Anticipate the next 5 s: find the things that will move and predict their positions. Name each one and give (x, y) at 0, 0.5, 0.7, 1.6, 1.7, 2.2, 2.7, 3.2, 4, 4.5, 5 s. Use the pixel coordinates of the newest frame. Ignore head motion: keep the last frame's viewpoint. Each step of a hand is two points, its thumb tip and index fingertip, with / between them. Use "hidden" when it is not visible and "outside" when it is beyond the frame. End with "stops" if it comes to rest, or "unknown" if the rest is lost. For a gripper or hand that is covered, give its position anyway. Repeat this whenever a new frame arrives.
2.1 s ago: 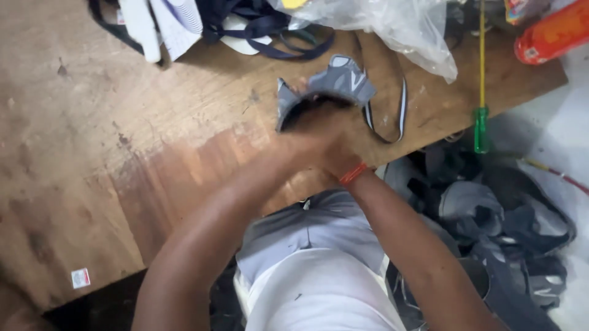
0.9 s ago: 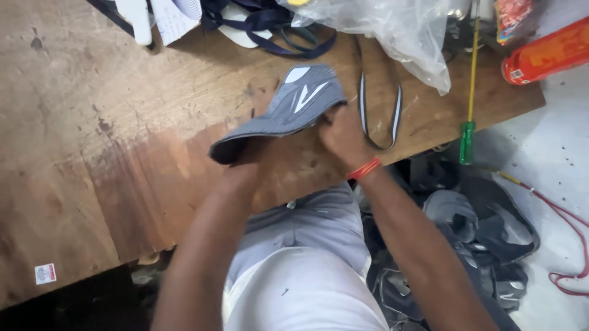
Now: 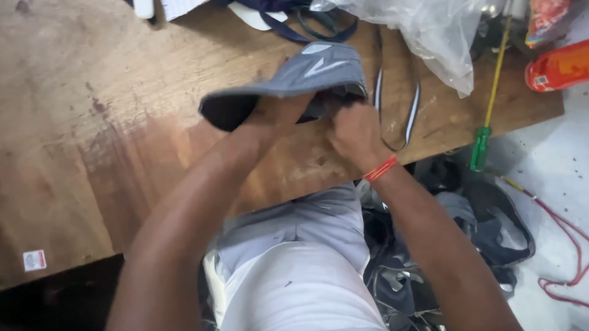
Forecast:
grey shoe upper with white logo: (294, 79) (299, 90) (303, 101) (308, 100) (309, 99) (301, 78) (310, 89) (344, 80) (345, 90) (347, 83) (352, 89)
left hand: (313, 75)/(313, 62) (302, 102)/(312, 84) (307, 105)/(310, 81) (296, 129)/(297, 101) (299, 134)/(298, 104) (338, 160)/(323, 107) (317, 119)/(309, 70) (305, 98)/(309, 80) (312, 110)/(313, 89) (300, 120)/(306, 108) (303, 139)/(300, 137)
right hand: (332, 122)/(336, 115) (336, 125)/(331, 117) (330, 130)/(327, 113) (321, 128)/(318, 108) (315, 123)/(312, 106) (348, 87)/(354, 59) (316, 169)/(307, 162) (311, 108)/(317, 73) (318, 111)/(329, 75) (333, 95)/(333, 70) (341, 96)/(336, 75)

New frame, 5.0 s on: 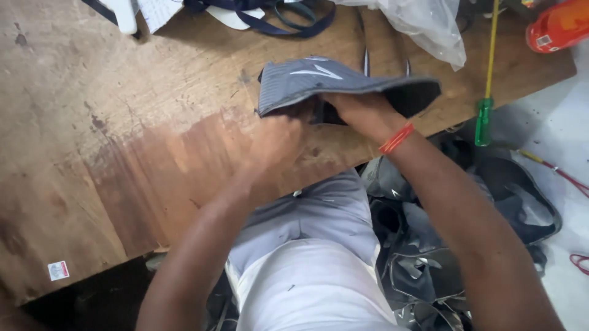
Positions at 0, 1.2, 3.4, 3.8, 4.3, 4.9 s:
grey shoe upper with white logo: (336, 85) (346, 95) hidden hidden hidden hidden
grey shoe upper with white logo: hidden hidden hidden (326, 156) (337, 179) (236, 110)
left hand: (295, 139)/(292, 138) (334, 173)/(325, 134) outside (329, 196)/(347, 166) (305, 224)/(310, 202) (283, 149)/(273, 120)
right hand: (324, 93)/(317, 73) (328, 113)/(321, 95) (308, 154)/(309, 137) (345, 185)/(352, 160) (437, 217)/(400, 172) (375, 182)/(384, 167)

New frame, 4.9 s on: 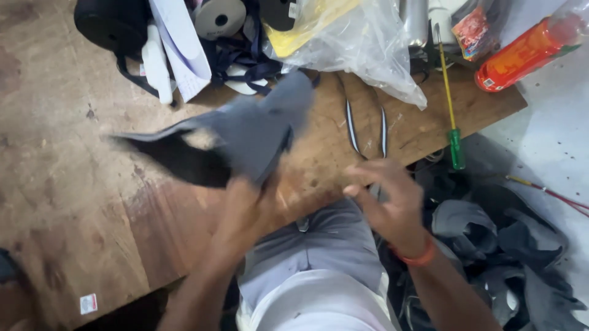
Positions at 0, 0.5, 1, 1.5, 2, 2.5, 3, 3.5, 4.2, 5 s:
grey shoe upper with white logo: (235, 138) (293, 112) (300, 117) (292, 120) (299, 97) (299, 107) (288, 130) (304, 118) (286, 113) (285, 121)
left hand: (274, 168)/(266, 146) (287, 156)/(286, 138) (293, 158)/(292, 140) (309, 159)/(302, 140) (309, 147)/(298, 126) (306, 150)/(303, 134) (296, 142)/(293, 120) (306, 153)/(300, 139) (278, 138)/(282, 127) (277, 152)/(283, 128)
right hand: (348, 185)/(354, 171) (310, 141)/(304, 120) (310, 138)/(310, 122) (290, 149)/(284, 141) (303, 117)/(308, 117) (311, 132)/(313, 134) (301, 135)/(291, 115) (303, 135)/(302, 133) (309, 152)/(295, 141) (298, 148)/(287, 127)

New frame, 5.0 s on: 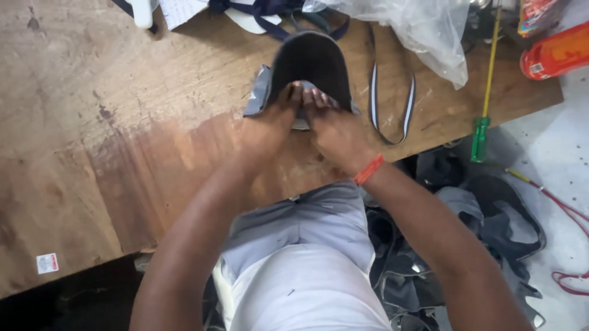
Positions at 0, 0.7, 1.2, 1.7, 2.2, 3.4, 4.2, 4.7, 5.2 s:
grey shoe upper with white logo: (304, 78) (315, 109) (316, 92) (325, 87) (321, 73) (274, 97) (290, 85) (302, 111) (297, 111)
left hand: (286, 115)/(297, 85) (303, 137)/(315, 104) (298, 152)/(296, 153) (302, 146)/(301, 143) (314, 105)/(310, 88) (297, 109)/(288, 74) (308, 102)/(316, 86) (312, 118)/(318, 87) (291, 122)/(291, 95)
right hand: (317, 116)/(309, 88) (329, 135)/(316, 103) (331, 120)/(328, 92) (351, 107)/(344, 94) (299, 114)/(301, 95) (320, 119)/(307, 105) (337, 118)/(332, 105) (315, 144)/(322, 122) (319, 143)/(311, 123)

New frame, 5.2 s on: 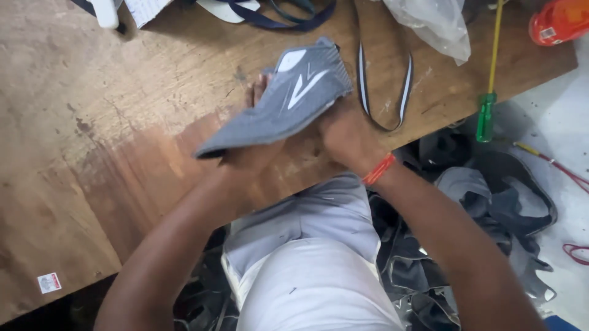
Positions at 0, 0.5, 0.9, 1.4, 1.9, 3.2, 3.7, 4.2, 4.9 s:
grey shoe upper with white logo: (287, 101) (267, 84) (254, 78) (325, 64) (328, 69) (327, 78) (320, 86) (311, 97) (475, 137)
left hand: (282, 112)/(280, 83) (292, 136)/(299, 110) (291, 115)/(277, 77) (276, 83)/(275, 63) (284, 85)/(290, 61) (301, 137)/(298, 110) (324, 146)/(316, 103) (318, 169)/(306, 149) (396, 159)/(392, 119)
right hand: (311, 134)/(302, 114) (297, 108)/(297, 85) (306, 112)/(299, 104) (302, 89)/(298, 67) (307, 87)/(308, 54) (323, 91)/(315, 66) (330, 129)/(312, 124) (292, 128)/(275, 113) (268, 169)/(253, 144)

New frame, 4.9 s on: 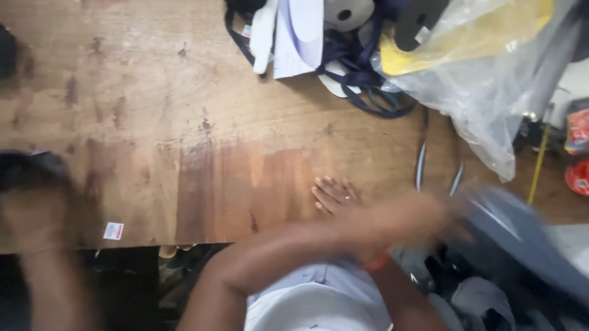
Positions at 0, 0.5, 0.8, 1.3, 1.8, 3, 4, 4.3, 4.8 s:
grey shoe upper with white logo: (520, 239) hidden hidden hidden hidden outside stops
grey shoe upper with white logo: hidden outside outside outside outside (402, 186) (392, 184) (400, 181) (376, 182)
left hand: (442, 235)/(445, 200) (278, 37)/(287, 7) outside outside (273, 5)/outside (389, 249)/(400, 236) (356, 248)/(373, 238) (357, 209)/(361, 170) (339, 187)/(335, 155)
right hand: (320, 211)/(315, 187) (319, 188)/(317, 170) (321, 189)/(324, 168) (320, 183)/(321, 165) (368, 184)/(380, 164) (493, 246)/(484, 219) (495, 224)/(478, 190) (491, 245)/(448, 197) (410, 265)/(416, 254)

